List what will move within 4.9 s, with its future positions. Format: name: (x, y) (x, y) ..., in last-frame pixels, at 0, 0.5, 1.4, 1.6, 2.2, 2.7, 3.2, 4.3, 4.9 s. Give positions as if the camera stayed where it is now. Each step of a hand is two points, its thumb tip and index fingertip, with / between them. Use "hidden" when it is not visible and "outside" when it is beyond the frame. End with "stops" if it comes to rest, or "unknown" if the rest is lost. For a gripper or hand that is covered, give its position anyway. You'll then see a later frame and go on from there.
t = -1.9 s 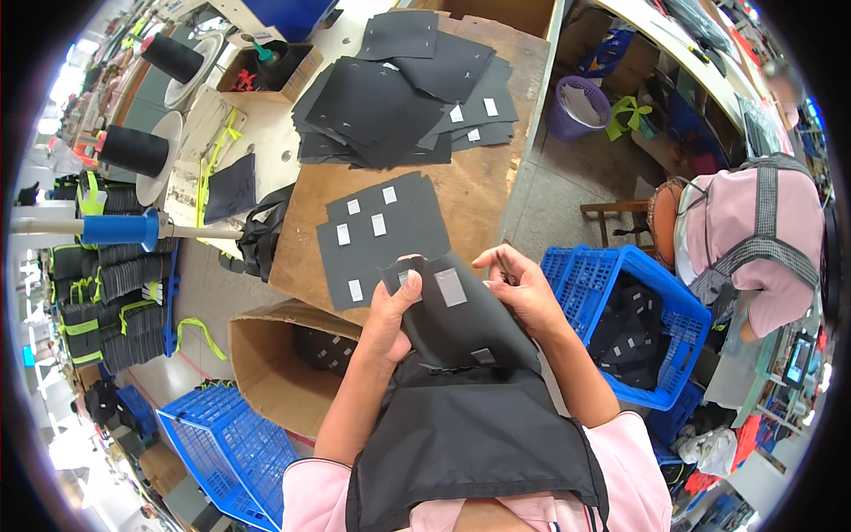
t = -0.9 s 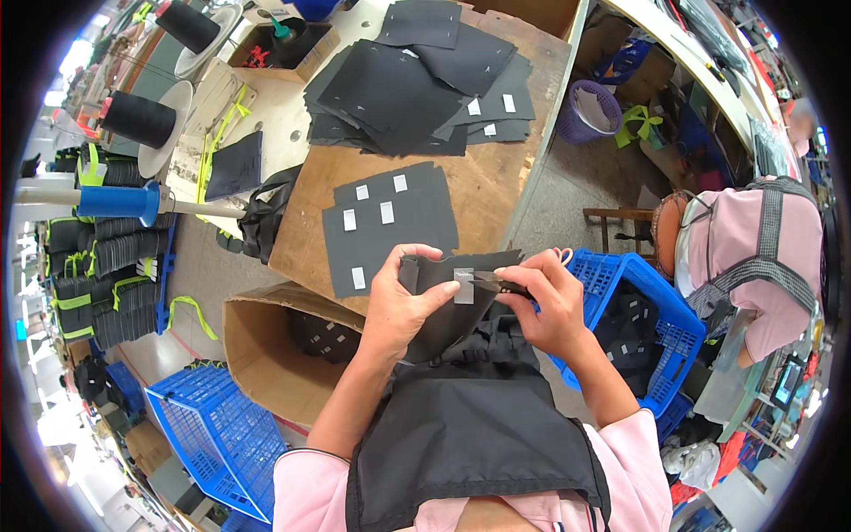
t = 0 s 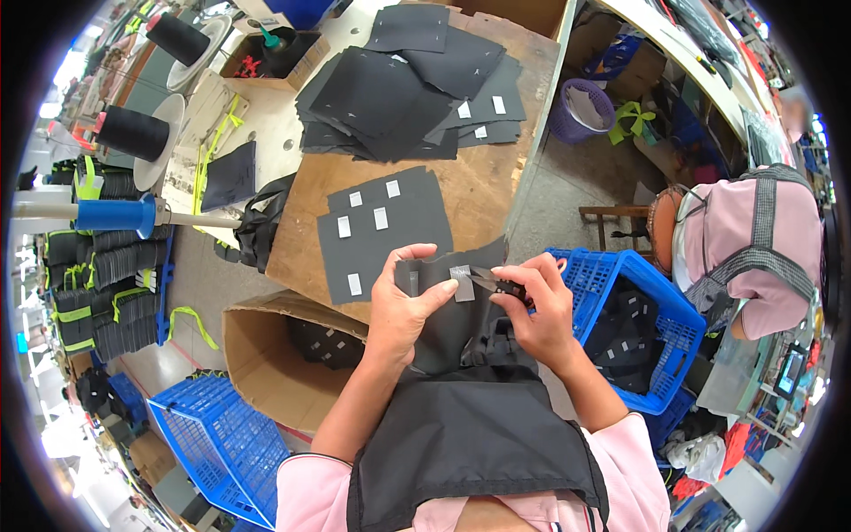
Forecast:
black thread snips with orange loop: (500, 285) (484, 280) (422, 61) (421, 62) (443, 68) (463, 92) (489, 22) (529, 50) (585, 14)
dark fabric panel with grey patches: (449, 303) (449, 302) (393, 264) stops
stack of dark fabric panels: (456, 61) (456, 61) (454, 37) (444, 39) (437, 32) (445, 41) outside (460, 18) outside
bundle of dark fabric panels: (374, 101) (374, 101) (374, 101) (374, 101) (374, 101) (374, 101) (374, 101) (405, 107) (390, 105)
left hand: (457, 284)/(435, 250) (460, 287)/(440, 246) (360, 172)/(366, 121) (361, 146)/(387, 107) (346, 148)/(380, 113) (352, 146)/(384, 113) (346, 137)/(371, 112) (377, 112)/(372, 94) (355, 88)/(368, 93)
right hand: (497, 293)/(503, 271) (495, 286)/(494, 270) (425, 67)/(430, 43) (430, 64)/(426, 41) (452, 73)/(455, 64) (472, 95)/(464, 77) (479, 24)/(481, 19) (514, 47)/(514, 45) (540, 12)/(537, 0)

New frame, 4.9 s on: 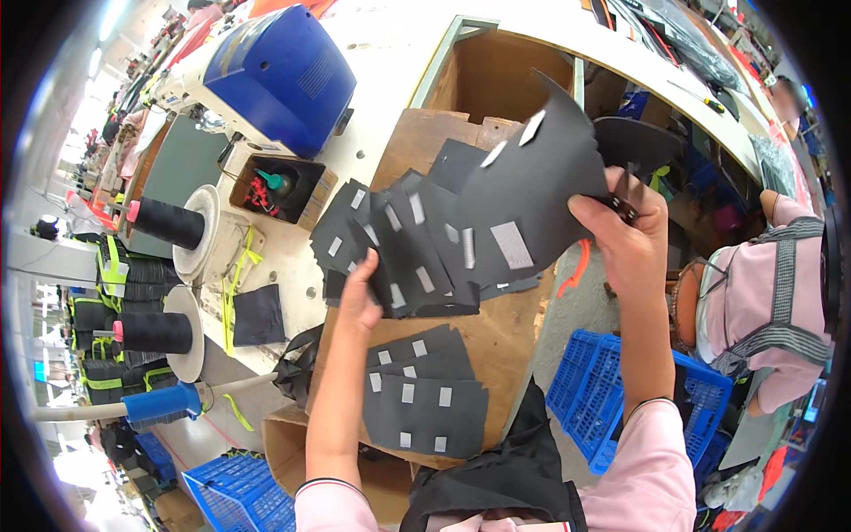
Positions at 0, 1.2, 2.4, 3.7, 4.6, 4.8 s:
black thread snips with orange loop: (620, 206) (533, 250) (576, 402) (496, 472) (503, 473) (496, 469)
dark fabric panel with grey patches: hidden (474, 270) (490, 457) (461, 487) stops
stack of dark fabric panels: (535, 193) (476, 271) (484, 294) stops
left hand: (372, 248)/(385, 244) (443, 256)/(418, 224) (474, 438)/(472, 422) (447, 448)/(464, 457) (460, 449)/(478, 456) (458, 449)/(475, 456)
right hand: (567, 206)/(564, 188) (528, 252)/(536, 238) (558, 409)/(561, 407) (504, 474)/(499, 471) (513, 474)/(505, 471) (512, 472)/(506, 470)

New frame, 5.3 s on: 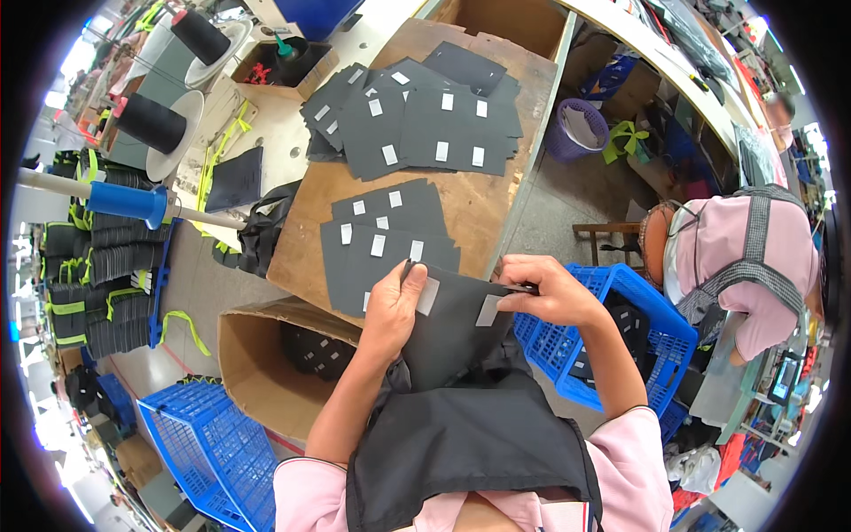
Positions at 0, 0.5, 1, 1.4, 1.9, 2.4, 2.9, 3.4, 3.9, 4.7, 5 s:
black thread snips with orange loop: (521, 286) (486, 267) (492, 291) (496, 267) (506, 276) (501, 256) (491, 301) (480, 297) (489, 295) (495, 300) (499, 300)
dark fabric panel with grey patches: (452, 330) (443, 328) (453, 325) (446, 313) (407, 274) (430, 266) (436, 329) (437, 331) (441, 334) (464, 324) (463, 324)
left hand: (424, 263)/(436, 282) (455, 292)/(450, 278) (451, 292)/(446, 280) (436, 273)/(431, 262) (369, 265)/(362, 253) (378, 290)/(266, 272) (453, 301)/(446, 283) (456, 304)/(450, 284) (456, 309)/(450, 288) (449, 280)/(451, 283) (446, 280)/(450, 286)
right hand: (503, 310)/(519, 291) (473, 273)/(481, 262) (492, 298)/(495, 280) (492, 274)/(494, 260) (498, 269)/(480, 271) (479, 267)/(478, 253) (484, 306)/(490, 281) (481, 308)/(487, 285) (488, 300)/(491, 283) (493, 310)/(499, 285) (496, 309)/(501, 287)

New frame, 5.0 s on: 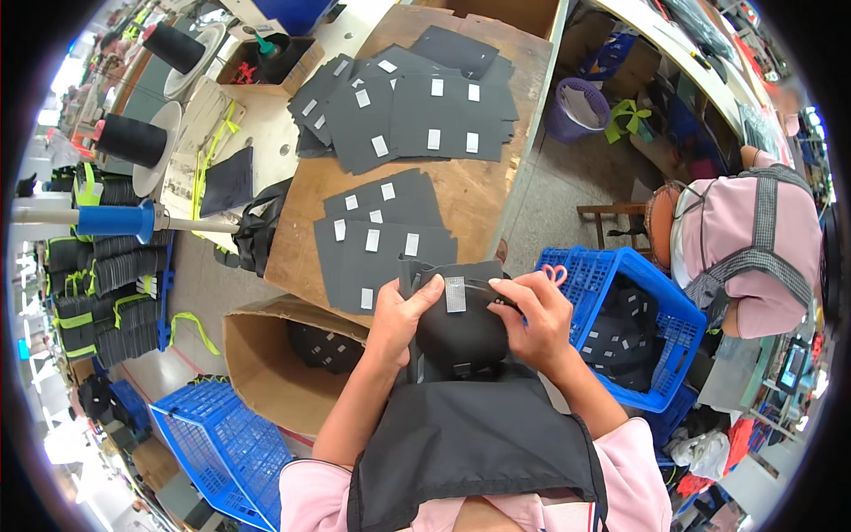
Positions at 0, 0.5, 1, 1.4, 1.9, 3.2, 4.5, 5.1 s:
black thread snips with orange loop: (496, 295) (500, 298) (493, 290) (496, 174) (490, 103) (466, 273) (421, 264) (496, 260)
dark fabric panel with grey patches: (459, 322) (460, 323) (459, 318) (386, 257) stops
dark fabric panel with grey patches: (453, 116) (453, 116) (453, 116) (453, 116) (455, 125) (398, 332) (353, 311) (445, 331)
left hand: (440, 276)/(445, 281) (443, 276)/(447, 279) (443, 281)/(437, 265) (355, 256)/(300, 230) (418, 260)/(388, 217) (420, 277)/(416, 256) (400, 284)/(403, 274) (425, 260)/(421, 261)
right hand: (494, 304)/(498, 282) (491, 303)/(496, 283) (485, 296)/(487, 278) (485, 177)/(492, 159) (482, 114)/(501, 89) (462, 279)/(462, 255) (422, 274)/(427, 271) (474, 279)/(481, 270)

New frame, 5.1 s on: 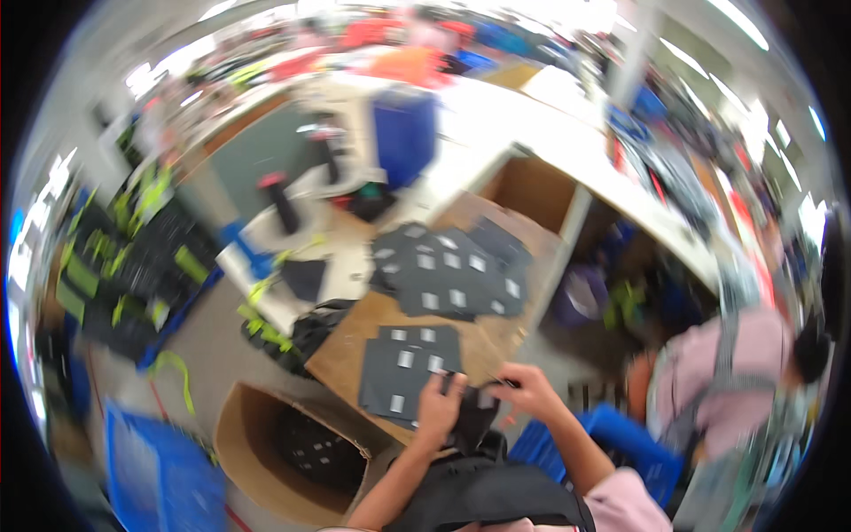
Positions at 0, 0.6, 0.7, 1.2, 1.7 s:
black thread snips with orange loop: (507, 383) (552, 404) (553, 406) (536, 416) (535, 420)
dark fabric panel with grey patches: (472, 412) (542, 429) (541, 426) (513, 433) (509, 438)
left hand: (461, 375)/(455, 379) (524, 407)/(518, 397) (527, 405)/(519, 396) (503, 415)/(491, 402) (502, 419)/(489, 405)
right hand: (490, 393)/(495, 390) (543, 408)/(553, 390) (545, 409)/(554, 393) (531, 419)/(537, 407) (525, 423)/(531, 411)

